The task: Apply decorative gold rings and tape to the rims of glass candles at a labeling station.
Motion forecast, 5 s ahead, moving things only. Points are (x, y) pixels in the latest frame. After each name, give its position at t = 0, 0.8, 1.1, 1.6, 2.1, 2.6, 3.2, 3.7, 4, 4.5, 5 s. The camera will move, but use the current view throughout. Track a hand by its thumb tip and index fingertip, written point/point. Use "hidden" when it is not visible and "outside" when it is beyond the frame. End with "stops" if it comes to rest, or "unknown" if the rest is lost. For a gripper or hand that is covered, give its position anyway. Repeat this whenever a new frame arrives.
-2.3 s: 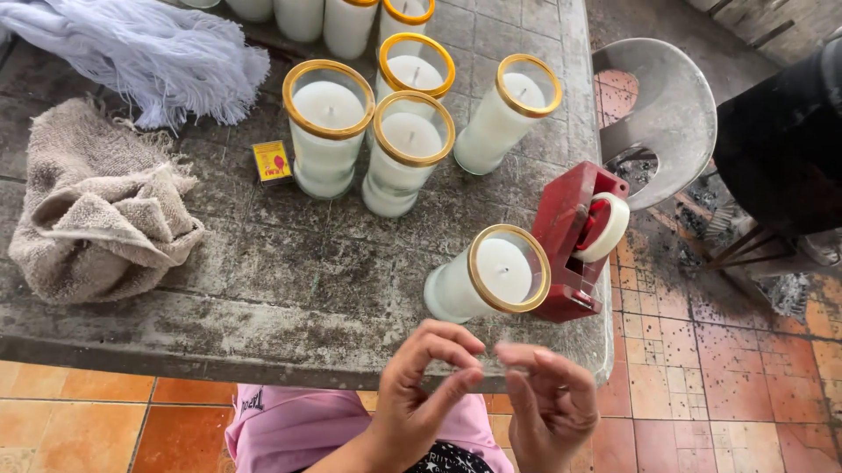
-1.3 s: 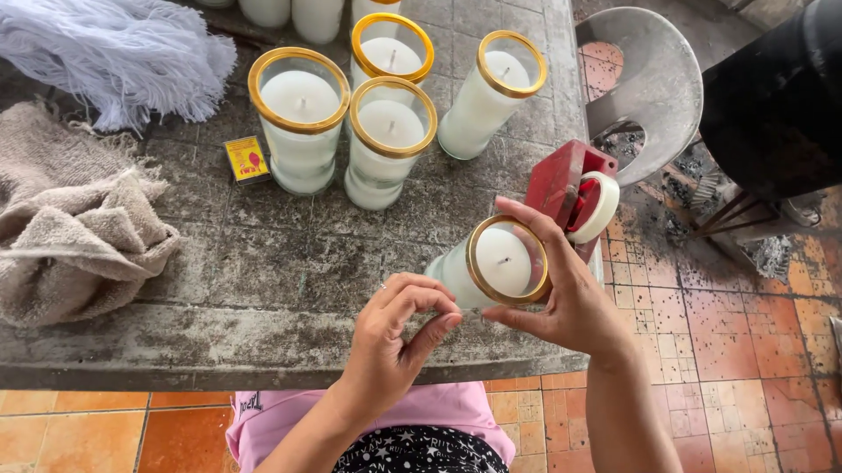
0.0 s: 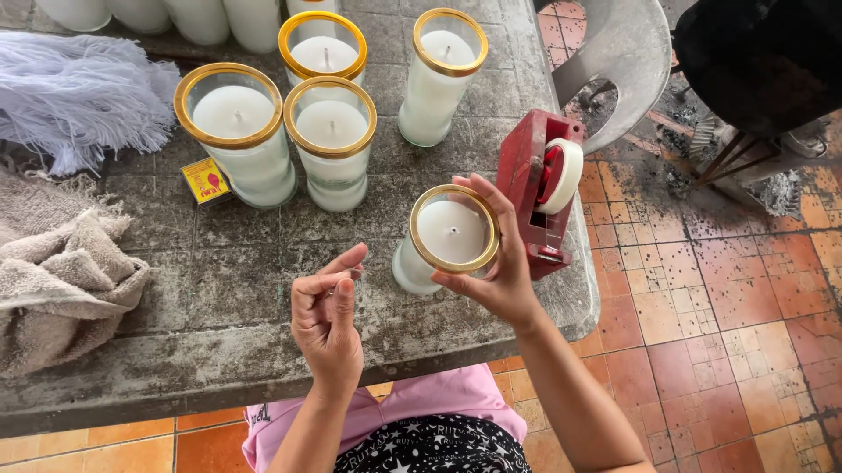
gold-rimmed glass candle: (445, 239) (432, 235) (417, 237) (422, 236) (424, 242) (435, 242) (450, 243) (455, 249) (452, 253) (446, 268) (447, 271)
strip of clear tape: (358, 272) (434, 281) (434, 275) (430, 269) hidden hidden hidden hidden hidden hidden hidden
left hand: (345, 285)/(344, 288) (425, 288)/(420, 285) (428, 281)/(424, 276) (426, 272)/(419, 272) (397, 268)/(373, 238) (455, 295)/(442, 207) (454, 296)/(401, 196) (440, 307)/(401, 235) (438, 323)/(403, 233) (428, 292)/(421, 219) (415, 304)/(418, 227)
right hand: (435, 277)/(478, 180) (470, 236)/(425, 202) (437, 249)/(399, 214) (433, 297)/(397, 217) (442, 289)/(395, 214) (437, 299)/(406, 230) (455, 304)/(468, 187) (444, 295)/(479, 212) (431, 303)/(488, 223) (439, 328)/(441, 214) (423, 322)/(448, 230)

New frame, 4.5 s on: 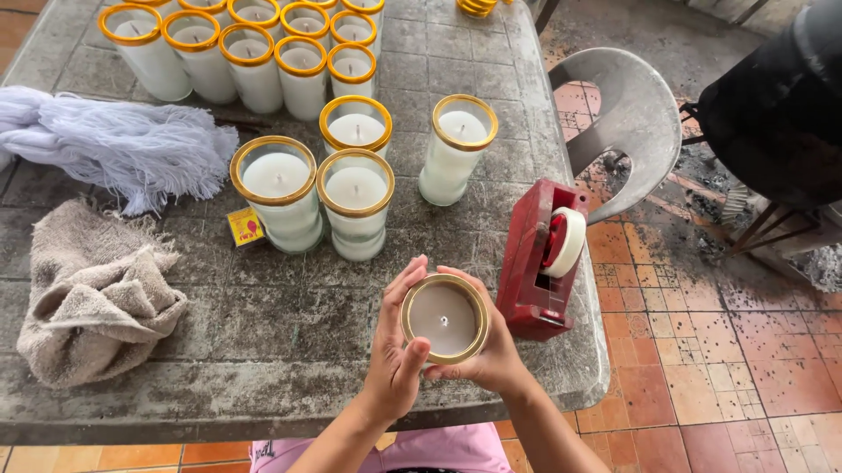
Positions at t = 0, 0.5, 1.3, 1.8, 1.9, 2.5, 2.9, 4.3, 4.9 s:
gold-rimmed glass candle: (443, 319) (445, 322) (439, 320) (446, 321) (445, 323) (452, 347) (448, 331) (443, 323) (414, 273)
left hand: (422, 339)/(424, 274) (409, 349)/(422, 280) (418, 372)/(409, 271) (488, 360)/(394, 271) (488, 360)/(396, 270) (486, 411)/(467, 339) (371, 341)/(375, 350) (457, 375)/(397, 268) (373, 243)/(306, 208)
right hand: (434, 375)/(445, 269) (420, 368)/(451, 284) (433, 368)/(470, 267) (426, 357)/(475, 295) (435, 358)/(474, 305) (465, 394)/(482, 321) (413, 364)/(477, 303) (418, 366)/(474, 273) (389, 299)/(457, 225)

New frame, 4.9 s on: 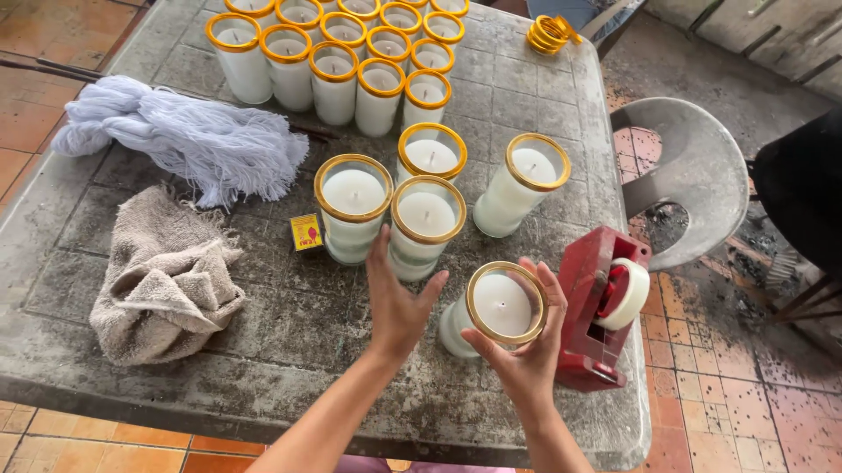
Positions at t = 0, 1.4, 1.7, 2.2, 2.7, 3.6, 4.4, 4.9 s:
gold-rimmed glass candle: (495, 310) (489, 253) (489, 258) (484, 257) (520, 299) (531, 293) (535, 298) (527, 298)
gold-rimmed glass candle: (424, 227) (416, 262) (415, 255) (413, 251) (417, 242) stops
left hand: (446, 271)/(384, 226) (440, 282)/(375, 229) (441, 277)/(373, 229) (438, 280)/(368, 229) (541, 222)/(555, 194) (508, 266)/(493, 225) (489, 284)/(478, 247) (483, 321)/(469, 268)
right hand: (467, 333)/(542, 267) (457, 277)/(542, 234) (457, 276)/(548, 233) (447, 278)/(512, 226) (486, 338)/(539, 249) (498, 336)/(535, 266) (503, 322)/(573, 286) (500, 341)/(565, 241)

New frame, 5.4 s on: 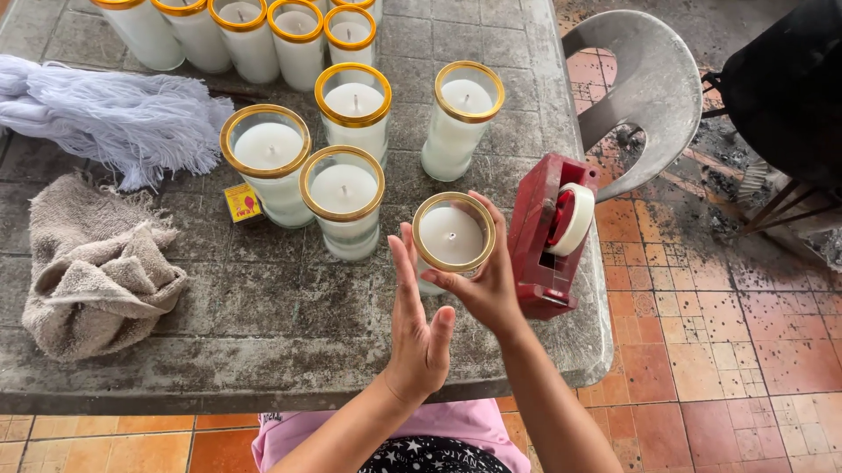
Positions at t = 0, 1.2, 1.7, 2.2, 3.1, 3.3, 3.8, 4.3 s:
gold-rimmed glass candle: (450, 240) (459, 247) (413, 193) stops
gold-rimmed glass candle: (460, 120) (460, 120) (460, 120) (472, 134) (477, 282) (464, 281) stops
strip of clear tape: hidden hidden hidden hidden hidden hidden (570, 282) (592, 320)
left hand: (443, 310)/(394, 245) (474, 283)/(419, 201) (392, 279)/(381, 287) (426, 279)/(432, 275) (559, 385)/(568, 378) (588, 319)/(587, 280) (574, 293)/(551, 257) (600, 342)/(579, 304)
right hand: (426, 276)/(477, 198) (429, 289)/(445, 244) (433, 206)/(468, 167) (436, 161)/(487, 141) (473, 330)/(513, 308) (528, 348)/(569, 334) (568, 316)/(623, 274) (582, 330)/(607, 290)

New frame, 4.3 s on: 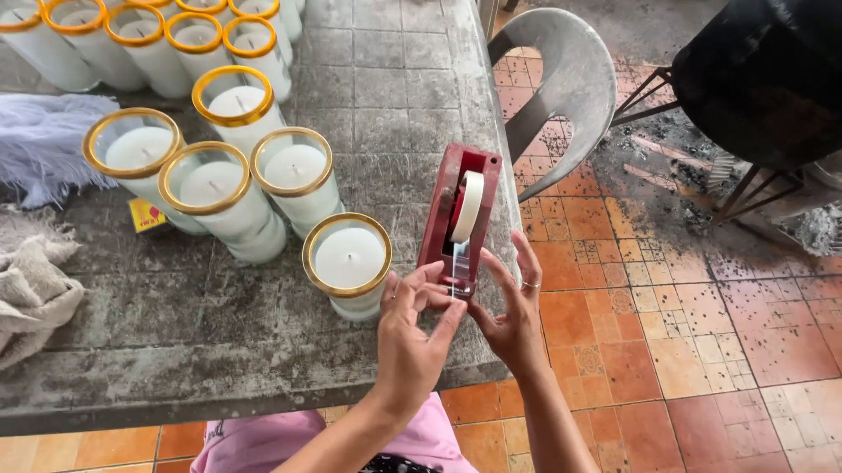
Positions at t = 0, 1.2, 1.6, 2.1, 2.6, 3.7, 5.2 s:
strip of clear tape: (455, 285) (325, 361) (222, 330) (276, 291) (282, 286) hidden hidden
left hand: (465, 307)/(441, 269) (282, 379)/(261, 315) (217, 337)/(214, 333) (274, 297)/(271, 291) (281, 286)/(275, 282) (300, 292)/(307, 220) (450, 289)/(420, 238)
right hand: (463, 301)/(482, 258) (338, 369)/(360, 334) (318, 297)/(319, 251) (257, 348)/(247, 235) (296, 295)/(264, 244) (310, 306)/(280, 244) (441, 285)/(465, 241)

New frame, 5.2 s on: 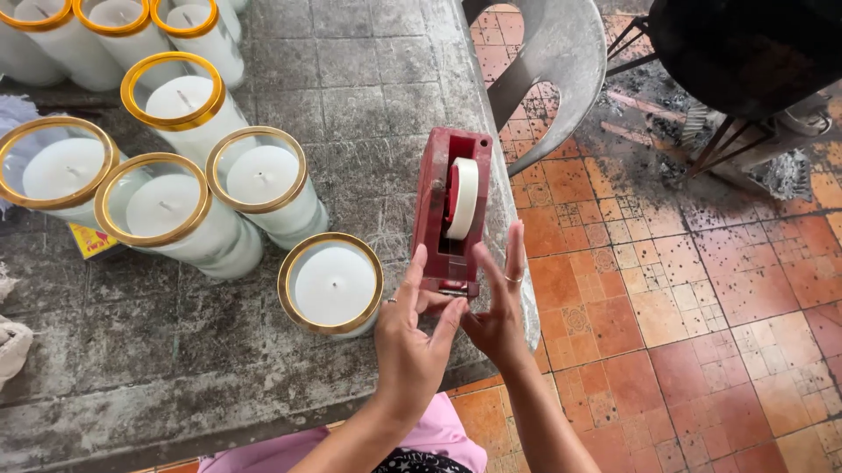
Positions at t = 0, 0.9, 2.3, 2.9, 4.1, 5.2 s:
strip of clear tape: (455, 285) (452, 309) (158, 454) (137, 440) (249, 368) hidden
left hand: (461, 301)/(422, 247) (451, 316)/(414, 268) (146, 469)/(152, 459) (119, 445)/(118, 441) (241, 373)/(239, 367) (315, 373)/(238, 270)
right hand: (446, 290)/(472, 246) (439, 306)/(453, 287) (273, 408)/(329, 347) (297, 410)/(222, 256) (278, 420)/(242, 268) (304, 356)/(263, 269)

